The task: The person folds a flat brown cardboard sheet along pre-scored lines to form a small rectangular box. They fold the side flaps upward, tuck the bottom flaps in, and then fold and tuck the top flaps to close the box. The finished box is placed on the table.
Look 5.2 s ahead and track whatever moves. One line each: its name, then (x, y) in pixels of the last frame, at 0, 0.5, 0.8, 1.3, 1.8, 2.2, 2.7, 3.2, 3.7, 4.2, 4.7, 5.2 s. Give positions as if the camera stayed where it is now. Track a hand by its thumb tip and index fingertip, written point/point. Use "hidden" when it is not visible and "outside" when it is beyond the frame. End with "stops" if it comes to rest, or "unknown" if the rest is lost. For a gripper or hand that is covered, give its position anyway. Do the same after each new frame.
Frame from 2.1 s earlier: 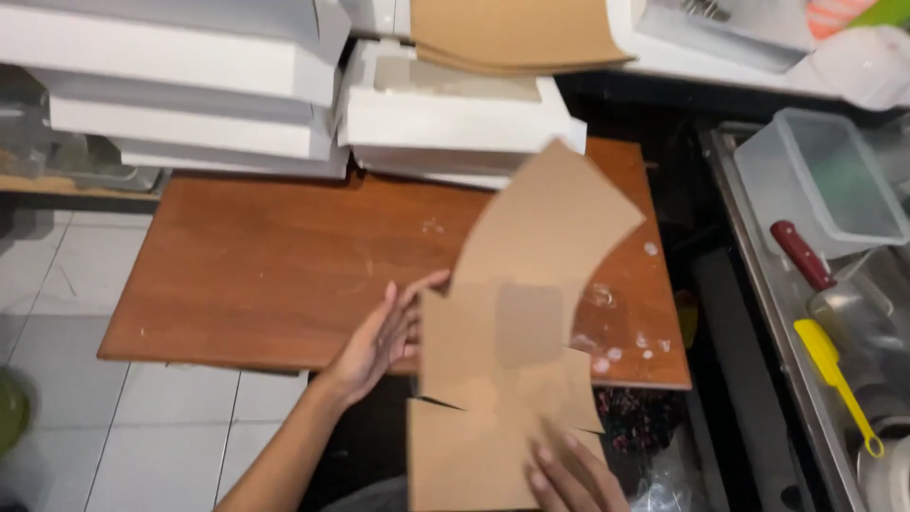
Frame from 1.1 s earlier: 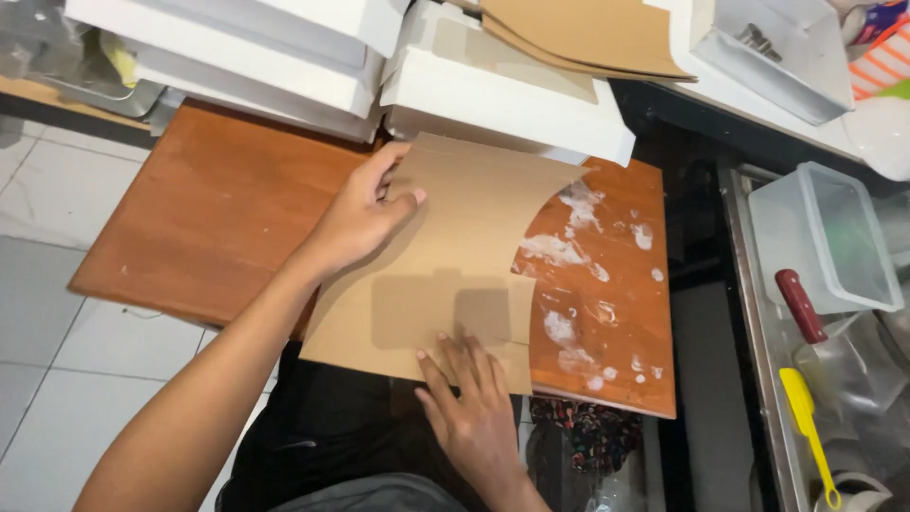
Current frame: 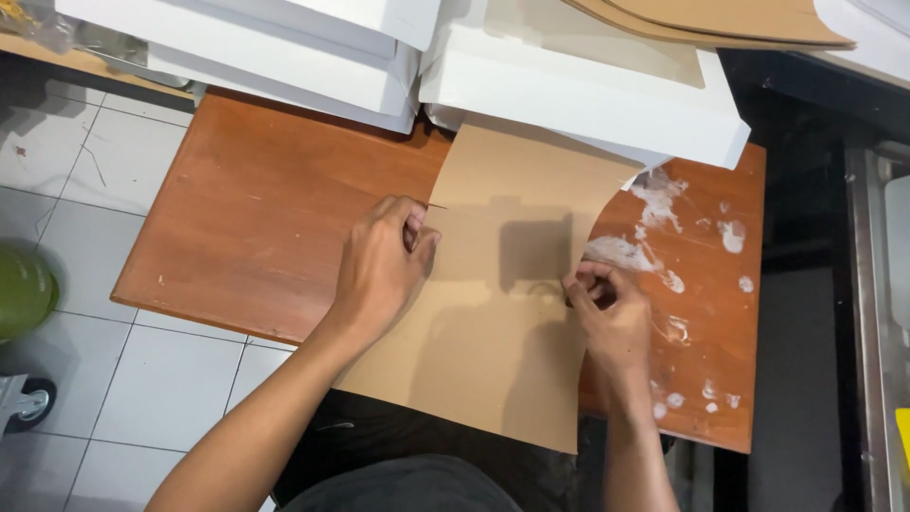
brown cardboard box blank: (492, 284) (500, 287) (496, 289) (503, 292) (506, 291) (508, 298) (494, 319) (497, 321) (522, 322) (502, 344) (501, 344) (508, 338)
left hand: (433, 242)/(422, 232) (442, 251)/(430, 240) (436, 246)/(430, 236) (446, 260)/(456, 245) (434, 267)/(424, 232) (459, 275)/(458, 241) (476, 247)/(462, 240) (457, 243)/(423, 181) (526, 265)/(488, 225) (577, 285)/(584, 262) (564, 268)/(566, 270) (557, 264)/(573, 229)
right hand: (565, 283)/(578, 269) (571, 281)/(587, 283) (562, 296)/(578, 289) (564, 294)/(578, 283) (574, 317)/(591, 299) (565, 308)/(581, 307) (561, 313)/(579, 306) (570, 311)/(579, 300) (598, 301)/(600, 301) (577, 317)/(562, 297) (565, 307)/(562, 309) (571, 306)/(565, 302)

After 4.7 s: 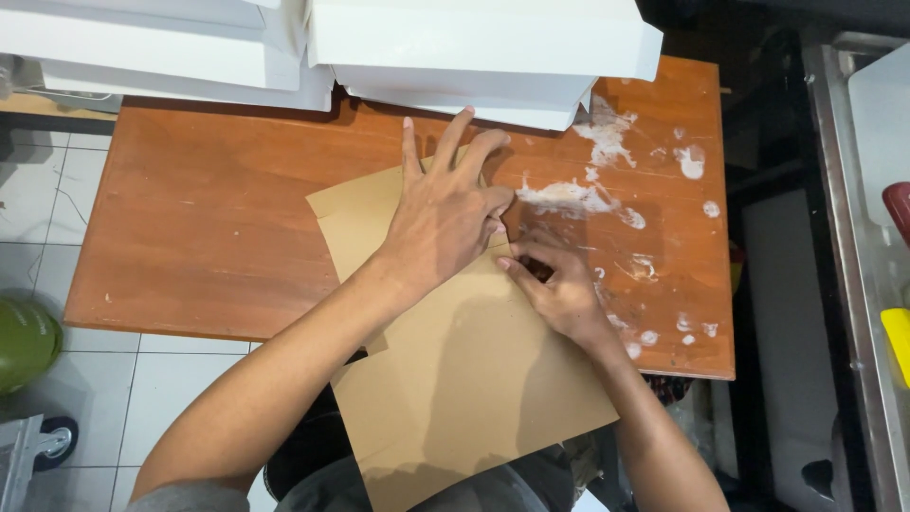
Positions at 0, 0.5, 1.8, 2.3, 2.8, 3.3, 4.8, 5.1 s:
brown cardboard box blank: (441, 306) (441, 298) (440, 282) (424, 311) (425, 295) (436, 248) (457, 249) (457, 249)
left hand: (491, 218)/(493, 220) (474, 213)/(478, 173) (322, 306)/(318, 299) (318, 285)/(325, 250) (345, 270)/(349, 243) (335, 240)/(340, 213) (354, 225)/(381, 234) (380, 242)/(382, 217)
right hand: (501, 258)/(501, 261) (506, 256)/(502, 254) (525, 265)/(529, 232) (499, 276)/(494, 248) (497, 254)/(493, 250) (506, 224)/(524, 232) (525, 226)/(523, 240) (527, 234)/(540, 271)

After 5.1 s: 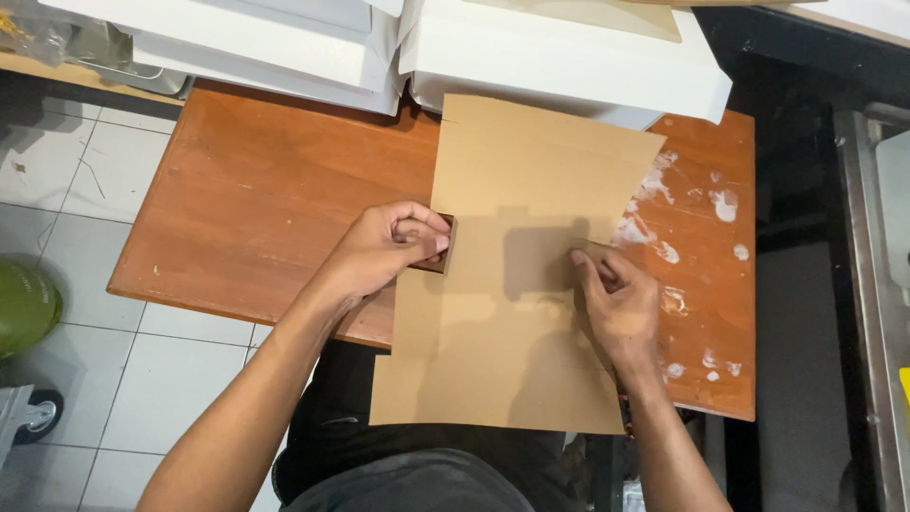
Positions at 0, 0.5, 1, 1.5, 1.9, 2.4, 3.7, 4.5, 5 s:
brown cardboard box blank: (512, 263) (514, 270) (505, 252) (502, 251) (499, 255) (503, 265) (511, 289) (504, 274) (502, 279)
left hand: (441, 248)/(444, 224) (461, 257)/(464, 235) (451, 240)/(453, 215) (450, 240)/(452, 218) (449, 243)/(451, 223) (441, 251)/(445, 233) (464, 201)/(482, 180) (454, 179)/(462, 160) (454, 180)/(462, 155)
right hand: (579, 257)/(589, 294) (580, 266)/(583, 295) (586, 278)/(590, 267) (568, 266)/(586, 279) (567, 269)/(566, 269) (582, 282)/(587, 304) (600, 228)/(580, 214) (581, 217)/(607, 192) (574, 214)/(576, 195)

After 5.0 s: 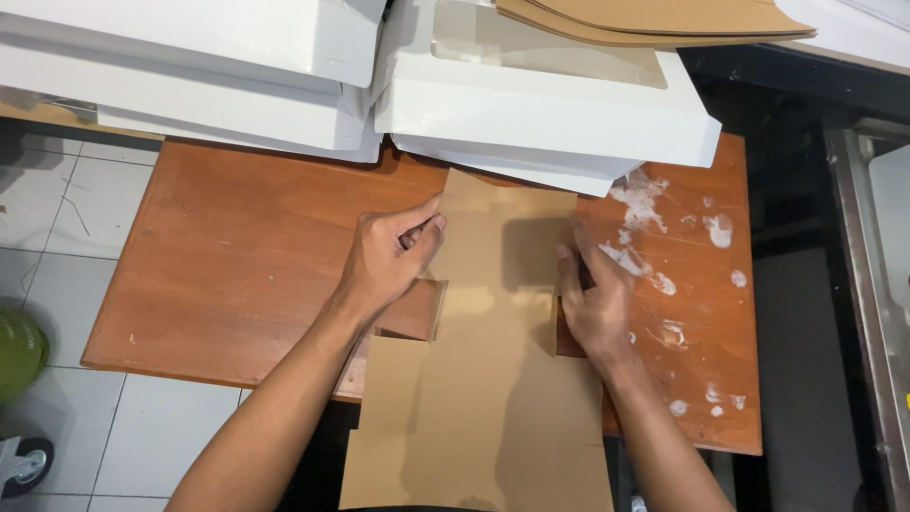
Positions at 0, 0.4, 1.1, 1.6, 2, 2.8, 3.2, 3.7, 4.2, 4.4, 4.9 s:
brown cardboard box blank: (495, 327) (479, 316) (471, 334) (512, 344) (501, 350) (488, 348) (489, 355) (486, 356) (479, 355) (474, 354) (539, 322)
left hand: (439, 229)/(446, 203) (414, 205)/(432, 176) (447, 225)/(439, 220) (482, 238)/(501, 188) (540, 240)/(526, 233) (522, 230)/(505, 225) (521, 228)/(515, 225) (533, 244)/(525, 233) (517, 236)/(514, 231) (520, 240)/(517, 232) (449, 167)/(485, 170)
right hand: (566, 254)/(567, 235) (584, 236)/(563, 217) (545, 264)/(540, 257) (557, 258)/(549, 250) (547, 270)/(560, 247) (555, 261)/(546, 250) (542, 275)/(536, 242) (529, 287)/(525, 281) (516, 291)/(512, 294) (519, 270)/(522, 298) (618, 253)/(611, 271)

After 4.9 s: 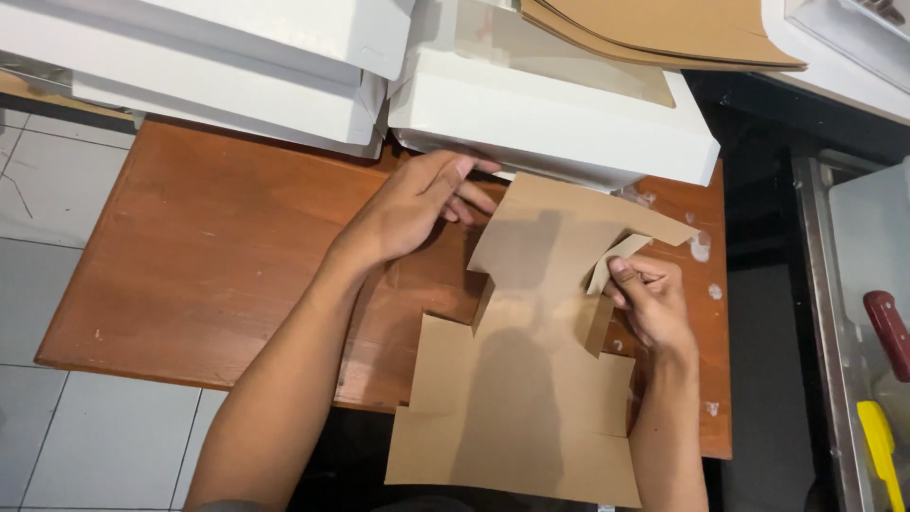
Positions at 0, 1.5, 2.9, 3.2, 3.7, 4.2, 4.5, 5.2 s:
brown cardboard box blank: (533, 327) (532, 343) (519, 322) (525, 319) (527, 340) (528, 338) (527, 340) (507, 350)
left hand: (464, 166)/(496, 172) (522, 223)/(544, 209) (497, 247)/(496, 256) (493, 262)/(468, 273) (514, 222)/(498, 247) (479, 183)/(518, 191) (508, 189)/(533, 181) (507, 202)/(513, 217)
right hand: (612, 262)/(605, 279) (586, 262)/(590, 242) (585, 284)/(579, 296) (588, 276)/(581, 290) (613, 259)/(597, 286) (628, 246)/(646, 201) (623, 247)/(645, 204) (649, 267)/(604, 231)

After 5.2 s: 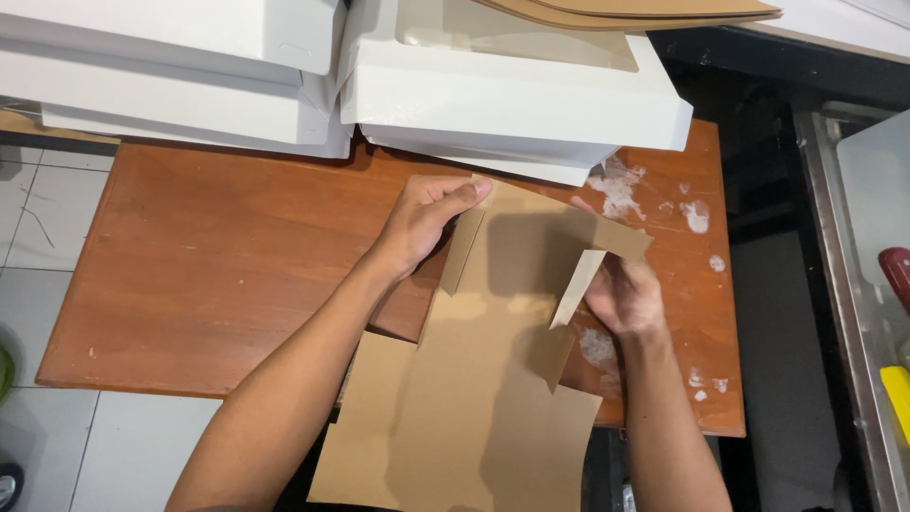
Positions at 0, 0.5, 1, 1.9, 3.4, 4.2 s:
brown cardboard box blank: (492, 338) (491, 340) (511, 336) (525, 315) (520, 328) (527, 321)
left hand: (478, 188)/(486, 202) (485, 198)/(499, 202) (498, 206)/(514, 189) (472, 240)/(505, 188) (448, 288)/(455, 211) (465, 400)/(467, 338)
right hand: (632, 242)/(585, 208) (648, 259)/(584, 215) (620, 217)/(601, 236) (614, 256)/(651, 200) (588, 335)/(626, 270) (600, 398)/(643, 355)

